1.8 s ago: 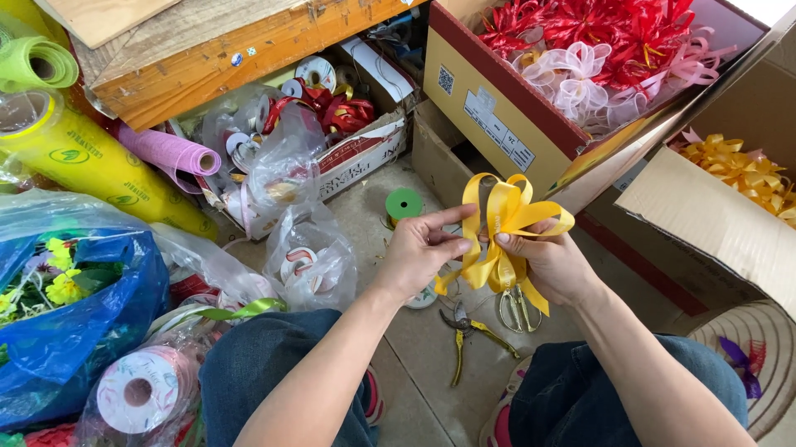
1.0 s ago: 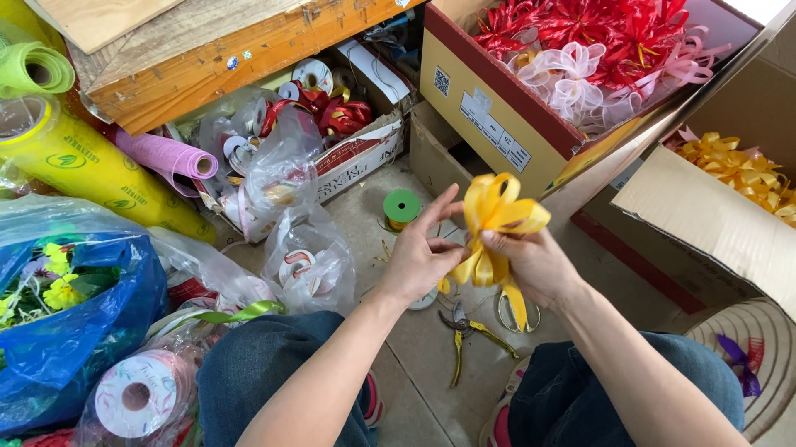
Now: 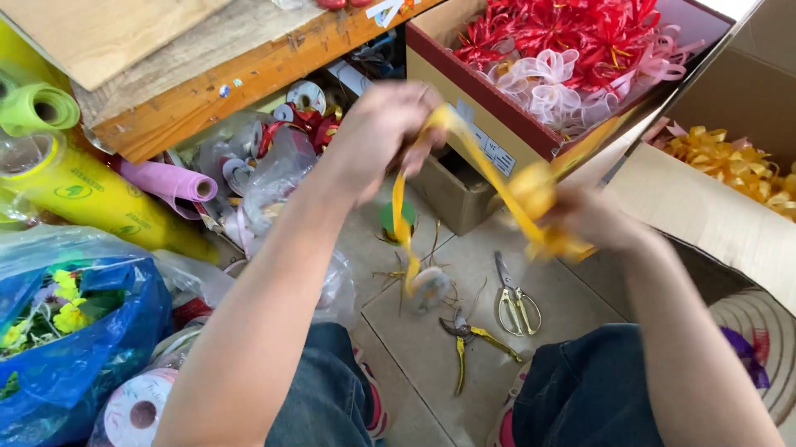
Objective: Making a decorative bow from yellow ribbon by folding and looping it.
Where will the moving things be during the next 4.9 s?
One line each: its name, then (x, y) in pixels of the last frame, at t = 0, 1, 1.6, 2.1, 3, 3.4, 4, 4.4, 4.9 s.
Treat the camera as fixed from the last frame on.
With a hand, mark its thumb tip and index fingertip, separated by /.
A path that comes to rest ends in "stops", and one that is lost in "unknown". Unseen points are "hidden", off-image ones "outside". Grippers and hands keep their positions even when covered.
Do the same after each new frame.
yellow ribbon bow: (535, 209) (445, 326) (440, 291) (487, 229) (478, 234) (477, 236) (471, 237) (466, 235) (463, 238)
white ribbon spool: (432, 288) (430, 255) stops
left hand: (428, 118)/(437, 126) (477, 258)/(476, 258) (447, 228)/(442, 212) (417, 214)/(414, 202) (436, 237)/(434, 201) (440, 243)/(438, 202) (448, 247)/(445, 202) (437, 249)/(443, 199) (444, 254)/(451, 213)
right hand: (551, 226)/(532, 212) (440, 349)/(427, 337) (442, 293)/(434, 288) (480, 223)/(472, 221) (472, 224)/(460, 215) (467, 226)/(456, 216) (466, 230)/(453, 217) (455, 232)/(446, 215) (444, 242)/(440, 227)

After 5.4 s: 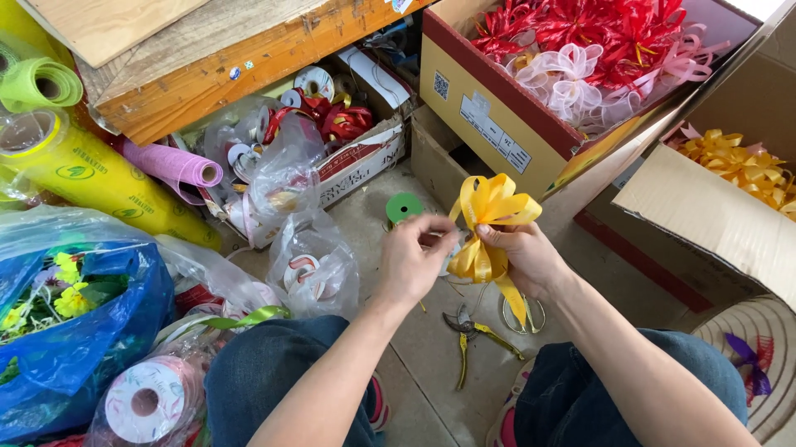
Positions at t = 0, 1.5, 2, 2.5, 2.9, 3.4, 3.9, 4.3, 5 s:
yellow ribbon bow: (489, 230) (465, 240) (452, 241) (472, 217) (448, 219) (353, 198) (336, 213) (337, 216) (420, 236)
gold twist tie: hidden hidden hidden hidden hidden (483, 293) (486, 289) (470, 284) (383, 221)
left hand: (458, 239)/(454, 227) (473, 248)/(467, 231) (452, 248)/(449, 240) (460, 235)/(458, 230) (458, 221)/(443, 219) (369, 191)/(355, 195) (334, 216)/(329, 217) (338, 217)/(334, 219) (424, 244)/(398, 236)
right hand: (474, 228)/(472, 207) (476, 235)/(472, 232) (456, 241)/(447, 226) (466, 217)/(459, 208) (487, 215)/(483, 203) (499, 274)/(498, 271) (480, 304)/(485, 311) (472, 266)/(475, 263) (430, 231)/(430, 228)

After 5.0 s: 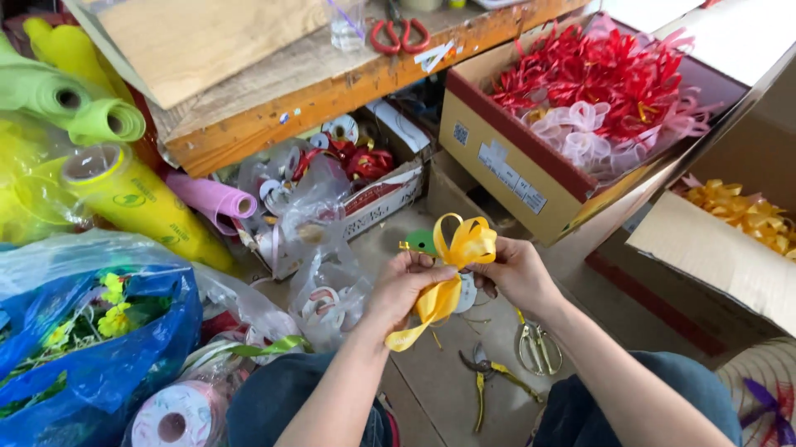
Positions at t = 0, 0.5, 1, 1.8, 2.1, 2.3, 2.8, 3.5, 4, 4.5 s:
yellow ribbon bow: (453, 266) (462, 259) (463, 262) (474, 257) (470, 253) (464, 251) (472, 259) (497, 279) (499, 264) (467, 248)
gold twist tie: (420, 251) (425, 254) (456, 258) (496, 254) (492, 249) (485, 248) (479, 260) (514, 234) (510, 261) (487, 230)
left hand: (458, 273)/(432, 265) (472, 260)/(457, 252) (466, 268)/(456, 261) (479, 258)/(476, 247) (468, 246)/(462, 237) (460, 245)/(454, 237) (474, 253)/(467, 244) (506, 279)/(496, 260) (504, 275)/(506, 275) (466, 247)/(455, 243)
right hand: (462, 261)/(462, 259) (479, 263)/(474, 254) (463, 273)/(456, 249) (508, 241)/(502, 247) (504, 245)/(494, 246) (493, 261)/(495, 229) (482, 267)/(478, 266) (507, 238)/(507, 246) (511, 234)/(511, 243) (510, 235)/(533, 210)

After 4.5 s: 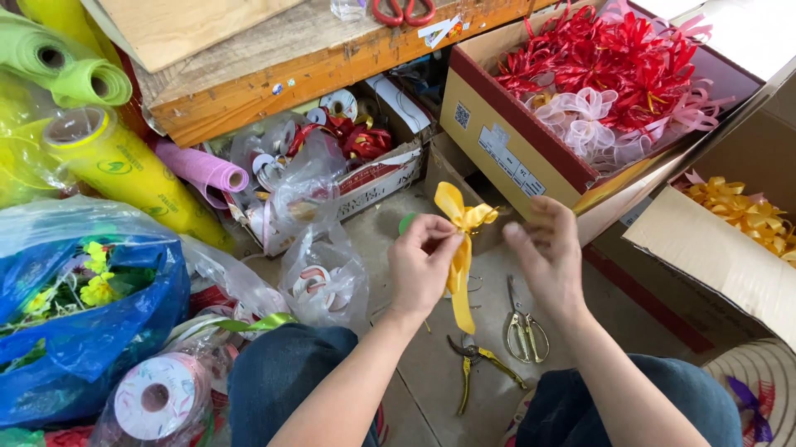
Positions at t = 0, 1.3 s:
gold twist tie: (483, 219) (487, 253)
left hand: (460, 235)/(450, 230) (471, 247)/(462, 245)
right hand: (506, 225)/(532, 200) (483, 240)/(480, 254)

